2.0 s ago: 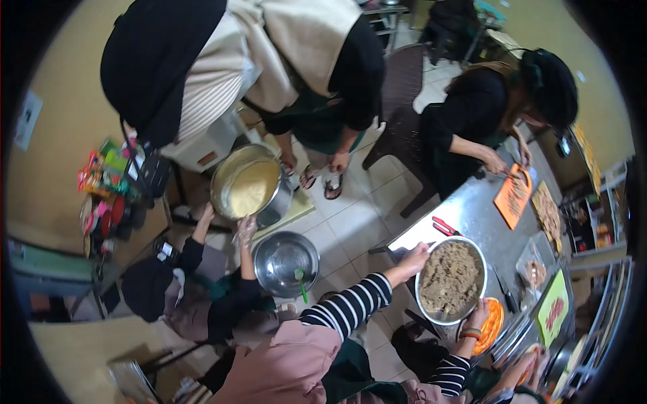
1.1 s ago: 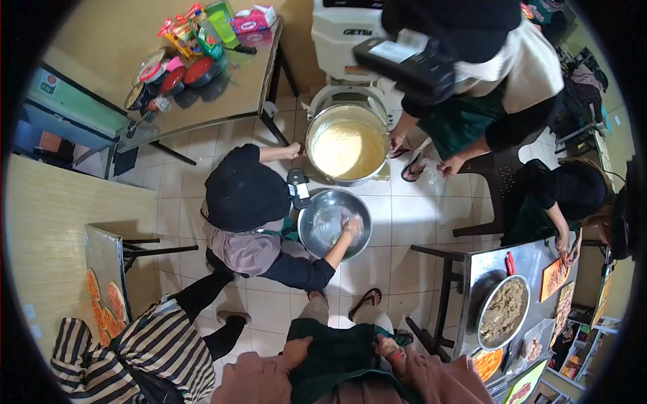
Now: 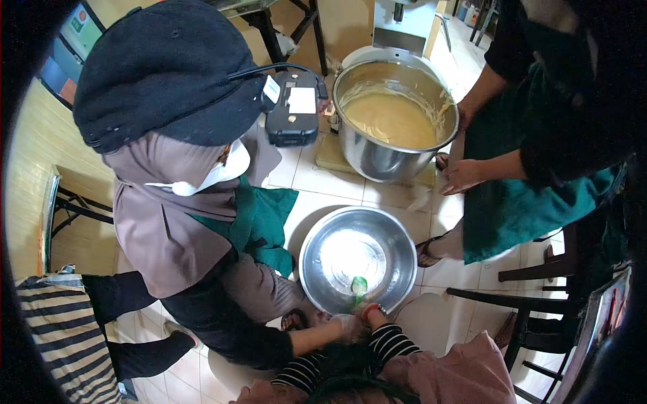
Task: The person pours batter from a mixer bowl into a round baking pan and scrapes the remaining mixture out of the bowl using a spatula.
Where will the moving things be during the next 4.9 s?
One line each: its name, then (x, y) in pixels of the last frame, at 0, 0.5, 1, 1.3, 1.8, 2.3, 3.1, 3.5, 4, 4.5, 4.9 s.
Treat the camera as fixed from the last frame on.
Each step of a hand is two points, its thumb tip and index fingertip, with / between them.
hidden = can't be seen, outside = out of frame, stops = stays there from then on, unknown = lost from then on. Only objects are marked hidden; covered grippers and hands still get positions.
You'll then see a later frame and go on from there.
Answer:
green spatula: (359, 292) (382, 261) (394, 267) (378, 278) (372, 269) (425, 242) (428, 251) (389, 273) (394, 273) (406, 231) (413, 109)
round steel basin: (358, 261) (370, 238) (369, 239) (373, 239) (373, 243) (373, 246) (372, 253) (370, 251) (369, 243) (372, 220) (375, 220)
left hand: (354, 337)/(357, 328) (338, 278)/(333, 275) (336, 268)/(333, 265) (336, 269)/(335, 266) (335, 273)/(332, 271) (331, 271)/(326, 271) (326, 274)/(327, 275) (325, 272)/(327, 273) (324, 257)/(326, 256) (329, 228)/(332, 230) (330, 227)/(335, 231)
right hand: (349, 304)/(355, 304) (385, 287)/(389, 285) (396, 302)/(394, 294) (393, 308)/(393, 305) (390, 300)/(387, 299) (437, 286)/(426, 284) (426, 292)/(420, 295) (395, 296)/(400, 304) (397, 294)/(403, 301) (415, 262)/(413, 264) (421, 138)/(419, 118)

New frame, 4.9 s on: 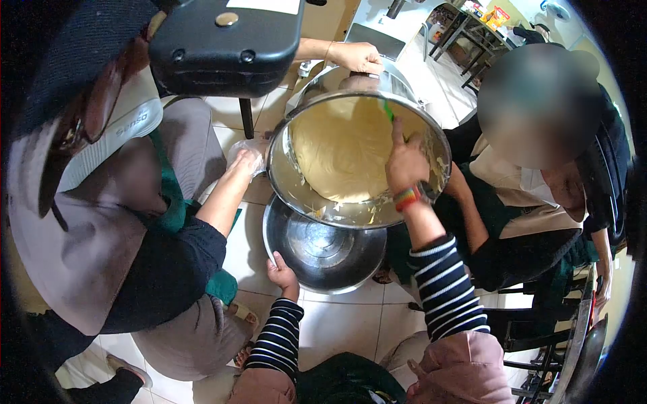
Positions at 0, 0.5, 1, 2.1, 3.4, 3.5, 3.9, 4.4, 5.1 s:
green spatula: (388, 111) hidden hidden (361, 151) (406, 169) (401, 176) (385, 199) hidden hidden
right hand: (403, 152)/(402, 125) (388, 183)/(391, 179) (381, 143)/(385, 143) (375, 161)/(373, 156) (420, 201)/(417, 187) (421, 162)/(420, 152) (400, 218)/(397, 207) (401, 110)/(397, 102) (385, 116)/(386, 111)

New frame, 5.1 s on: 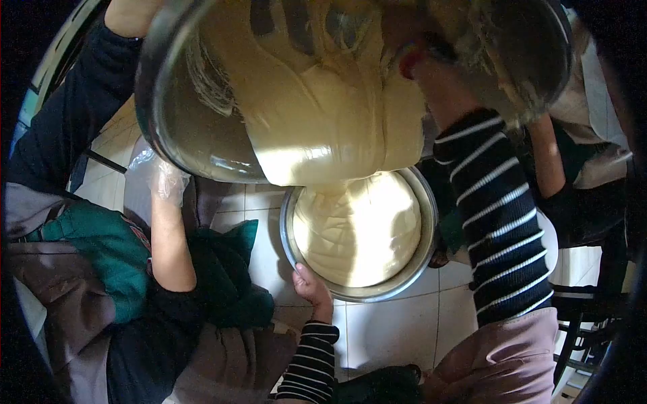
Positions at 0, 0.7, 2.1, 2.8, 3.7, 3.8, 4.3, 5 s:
green spatula: hidden hidden (301, 108) (379, 126) (461, 119) (458, 119) (441, 169) (410, 151)
right hand: (377, 59)/(379, 53) (292, 58)/(292, 51) (304, 122)/(293, 115) (395, 168)/(384, 154) (477, 159)/(475, 131) (471, 157)/(472, 137) (466, 219)/(464, 185) (460, 219)/(448, 178)

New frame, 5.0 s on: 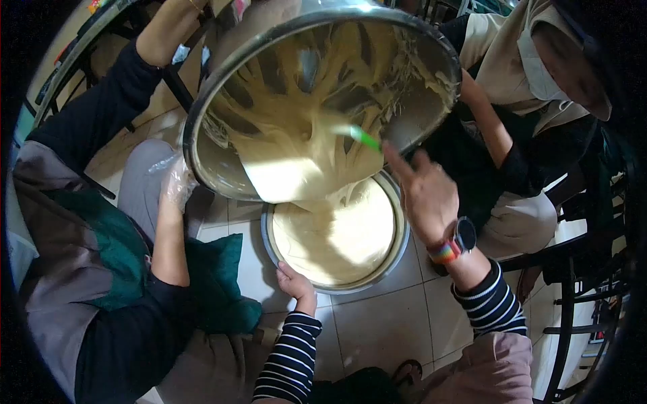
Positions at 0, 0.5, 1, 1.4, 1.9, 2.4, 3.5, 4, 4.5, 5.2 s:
green spatula: (358, 135) (352, 120) (347, 109) (343, 102) (265, 66) (303, 15) (244, 55) (272, 24) (324, 114) (346, 149)
right hand: (411, 182)/(391, 150) (392, 87)/(392, 81) (382, 50)/(383, 47) (354, 111)/(350, 99) (278, 80)/(276, 84) (307, 45)/(307, 43) (246, 123)/(246, 130) (295, 84)/(292, 82) (362, 120)/(362, 119) (373, 161)/(381, 161)

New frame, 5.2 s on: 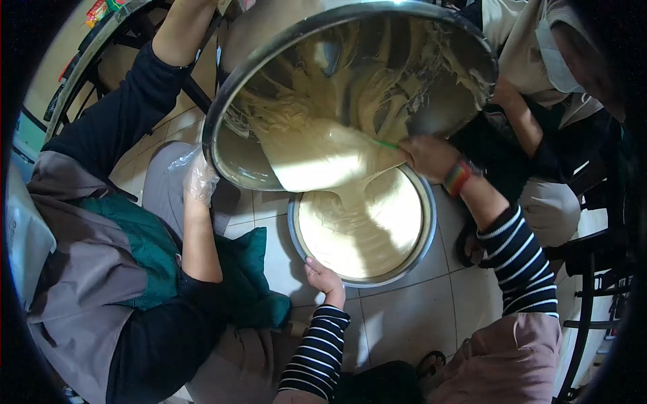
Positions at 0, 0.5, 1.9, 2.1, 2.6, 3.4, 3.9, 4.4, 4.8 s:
green spatula: (372, 140) (410, 100) (396, 84) (352, 106) (373, 201) (364, 195) (392, 191) (335, 108) (315, 169)
right hand: (399, 152)/(407, 152) (426, 111)/(425, 113) (404, 106)/(404, 103) (370, 121)/(370, 117) (431, 217)/(418, 202) (402, 216)/(405, 212) (438, 222)/(433, 212) (354, 125)/(347, 108) (344, 185)/(338, 178)

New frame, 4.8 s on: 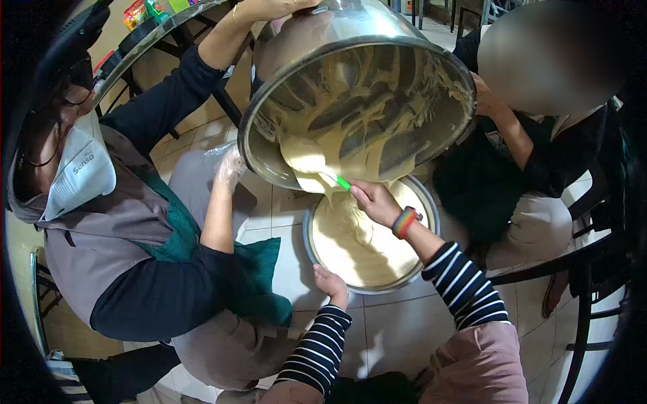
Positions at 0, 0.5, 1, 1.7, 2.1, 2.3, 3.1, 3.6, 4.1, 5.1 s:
green spatula: (329, 176) (387, 234) (384, 153) (366, 202) (402, 252) (419, 259) (403, 147) (337, 194) (356, 220) (427, 217)
right hand: (352, 190)/(348, 185) (429, 256)/(418, 244) (393, 168)/(393, 169) (387, 228)/(386, 234) (442, 279)/(430, 262) (458, 292)/(448, 271) (425, 176)/(428, 177) (345, 217)/(345, 223) (381, 241)/(377, 251) (468, 238)/(465, 237)

